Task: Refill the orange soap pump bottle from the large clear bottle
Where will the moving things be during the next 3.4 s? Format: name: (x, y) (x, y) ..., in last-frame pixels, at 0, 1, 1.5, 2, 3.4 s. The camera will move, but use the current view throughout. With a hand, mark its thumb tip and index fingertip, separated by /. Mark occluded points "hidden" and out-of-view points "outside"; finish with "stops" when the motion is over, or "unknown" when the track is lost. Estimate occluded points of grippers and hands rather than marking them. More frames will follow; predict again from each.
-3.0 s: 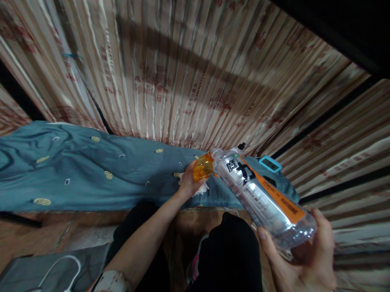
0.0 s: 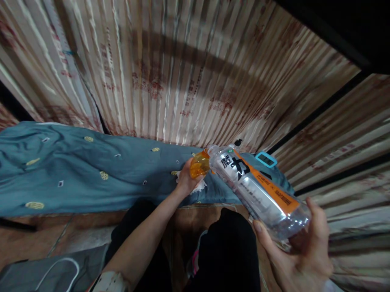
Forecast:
left hand: (204, 176)/(199, 161) (203, 175)/(199, 163) (203, 175)/(196, 159) (203, 175)/(195, 157) (204, 169)/(185, 155)
right hand: (252, 220)/(312, 200) (250, 222)/(304, 203) (251, 221)/(303, 201) (251, 219)/(302, 201) (252, 217)/(298, 201)

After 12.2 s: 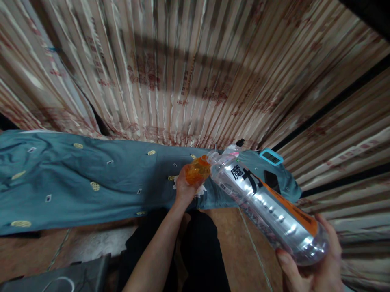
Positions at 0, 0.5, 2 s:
right hand: (272, 241)/(323, 218) (266, 231)/(321, 219) (274, 224)/(309, 209)

